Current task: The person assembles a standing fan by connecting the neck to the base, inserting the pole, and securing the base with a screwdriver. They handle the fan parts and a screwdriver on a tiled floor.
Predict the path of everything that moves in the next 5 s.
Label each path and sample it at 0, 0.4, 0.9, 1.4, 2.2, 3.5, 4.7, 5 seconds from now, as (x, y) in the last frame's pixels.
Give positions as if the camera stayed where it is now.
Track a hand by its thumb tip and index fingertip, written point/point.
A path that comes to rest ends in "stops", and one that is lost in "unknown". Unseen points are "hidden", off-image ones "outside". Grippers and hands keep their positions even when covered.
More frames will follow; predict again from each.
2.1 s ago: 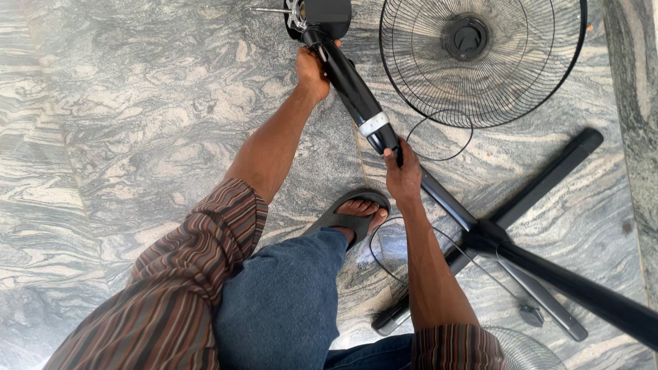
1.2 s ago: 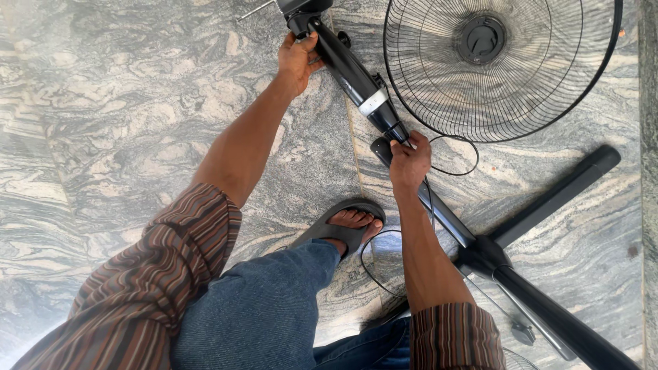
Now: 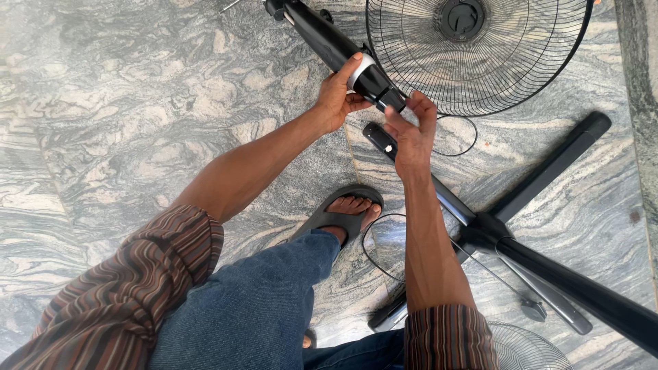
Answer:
black fan motor with neck: (327, 43) (327, 39) (327, 38) (332, 36) (333, 34) outside (296, 52) (304, 68)
small black ring nut: (392, 102) (389, 97) (390, 97) (397, 98) (408, 106) (389, 142) (359, 175) (363, 153)
left hand: (357, 57)/(359, 72) (355, 52)/(362, 68) (354, 51)/(358, 66) (360, 49)/(364, 64) (359, 48)/(364, 65) outside/(313, 19) (320, 77)/(342, 90) (328, 94)/(346, 106)
right hand: (389, 108)/(413, 93) (400, 104)/(414, 103) (388, 108)/(401, 86) (386, 107)/(402, 81) (399, 114)/(411, 94) (413, 151)/(393, 138) (357, 145)/(365, 145) (343, 139)/(358, 142)

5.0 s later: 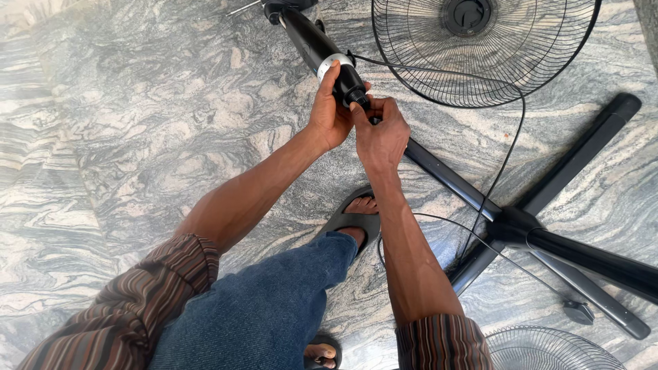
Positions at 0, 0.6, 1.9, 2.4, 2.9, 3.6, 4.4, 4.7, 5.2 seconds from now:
black fan motor with neck: (311, 41) (299, 37) (308, 47) (363, 121) stops
small black ring nut: (374, 119) (368, 129) (377, 127) (355, 119) (320, 87) (331, 120) (372, 235) stops
left hand: (335, 63)/(355, 77) (329, 57)/(352, 69) (366, 97)/(371, 111) (359, 119)/(347, 115) (324, 106)/(317, 88) (375, 103)/(372, 79) outside outside outside
right hand: (353, 107)/(368, 109) (369, 104)/(373, 98) (395, 135)/(389, 127) (375, 132)/(373, 122) (370, 149)/(368, 141) (479, 241)/(486, 227) outside outside outside

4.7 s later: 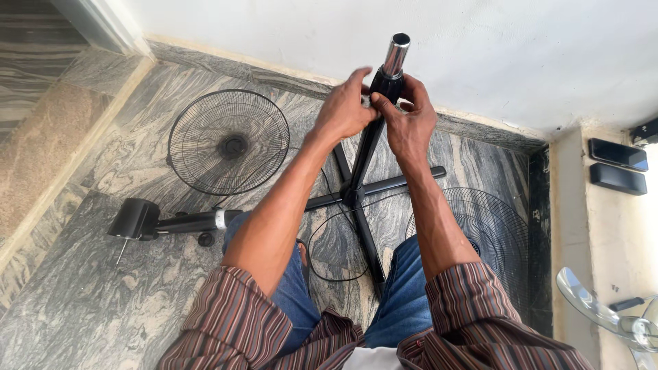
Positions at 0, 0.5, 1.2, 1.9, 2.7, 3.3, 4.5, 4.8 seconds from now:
left hand: (375, 110)/(367, 70) (386, 125)/(374, 114) (378, 130)/(374, 129) (383, 138)/(379, 133) (391, 125)/(384, 117) (388, 129)/(379, 122) (381, 127)/(376, 123) (391, 128)/(378, 117)
right hand: (376, 95)/(397, 76) (371, 97)/(392, 75) (366, 83)/(381, 85) (361, 91)/(378, 81) (365, 90)/(377, 82) (360, 88)/(374, 84) (356, 96)/(395, 86) (363, 99)/(398, 82)

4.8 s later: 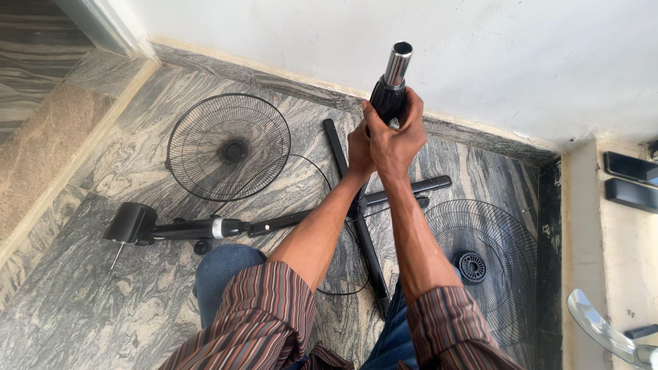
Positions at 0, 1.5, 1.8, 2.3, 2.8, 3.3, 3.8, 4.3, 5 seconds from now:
right hand: (366, 105)/(402, 88) (369, 107)/(401, 90) (366, 106)/(403, 86) (398, 113)/(380, 79) (359, 102)/(407, 86) (379, 113)/(396, 82) (389, 110)/(400, 81) (363, 104)/(397, 80) (352, 104)/(406, 82)

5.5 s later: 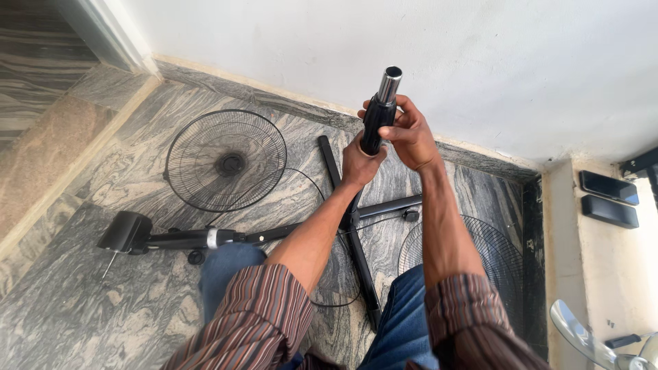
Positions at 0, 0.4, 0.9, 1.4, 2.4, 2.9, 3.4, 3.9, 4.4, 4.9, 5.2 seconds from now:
left hand: (387, 149)/(378, 135) (373, 147)/(361, 136) (383, 146)/(365, 135) (368, 139)/(366, 126) (370, 143)/(366, 131) (369, 142)/(363, 138) (378, 143)/(364, 136) (385, 145)/(365, 134) (388, 145)/(368, 128) (383, 145)/(363, 136) (385, 145)/(368, 132)
right hand: (379, 131)/(382, 98) (360, 118)/(398, 89) (373, 116)/(400, 89) (365, 110)/(407, 94) (365, 115)/(408, 92) (360, 114)/(407, 87) (361, 115)/(410, 81) (381, 118)/(396, 81) (410, 114)/(434, 101) (376, 118)/(402, 83) (408, 105)/(427, 87)

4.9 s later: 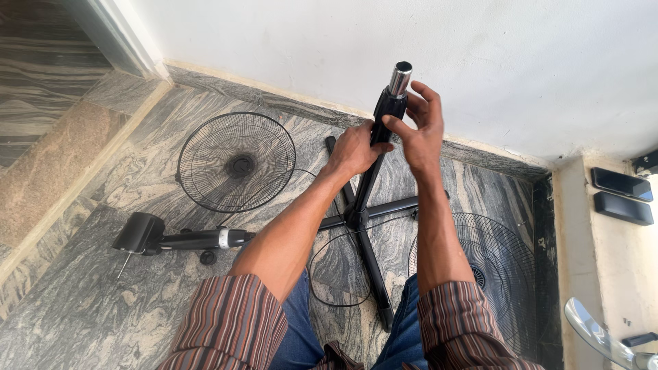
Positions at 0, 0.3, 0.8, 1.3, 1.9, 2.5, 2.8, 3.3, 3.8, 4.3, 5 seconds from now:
black ribbed locking sleeve: (390, 109) (390, 110) (390, 108) (390, 110) (466, 36) (427, 109) (416, 113) (344, 133) (275, 149) (277, 146) (285, 144)
left hand: (393, 149)/(374, 140) (396, 149)/(378, 136) (391, 150)/(373, 136) (393, 148)/(377, 134) (395, 150)/(377, 136) (383, 150)/(377, 129) (376, 146)/(382, 126) (304, 159)/(299, 144) (276, 163)/(265, 133) (298, 162)/(280, 130) (299, 153)/(285, 125)
right hand: (387, 122)/(413, 86) (420, 109)/(439, 91) (381, 125)/(415, 91) (375, 128)/(413, 93) (462, 61)/(481, 34) (459, 116)/(409, 106) (447, 120)/(402, 110) (371, 134)/(330, 136) (265, 172)/(279, 147) (270, 169)/(286, 149) (270, 168)/(287, 153)

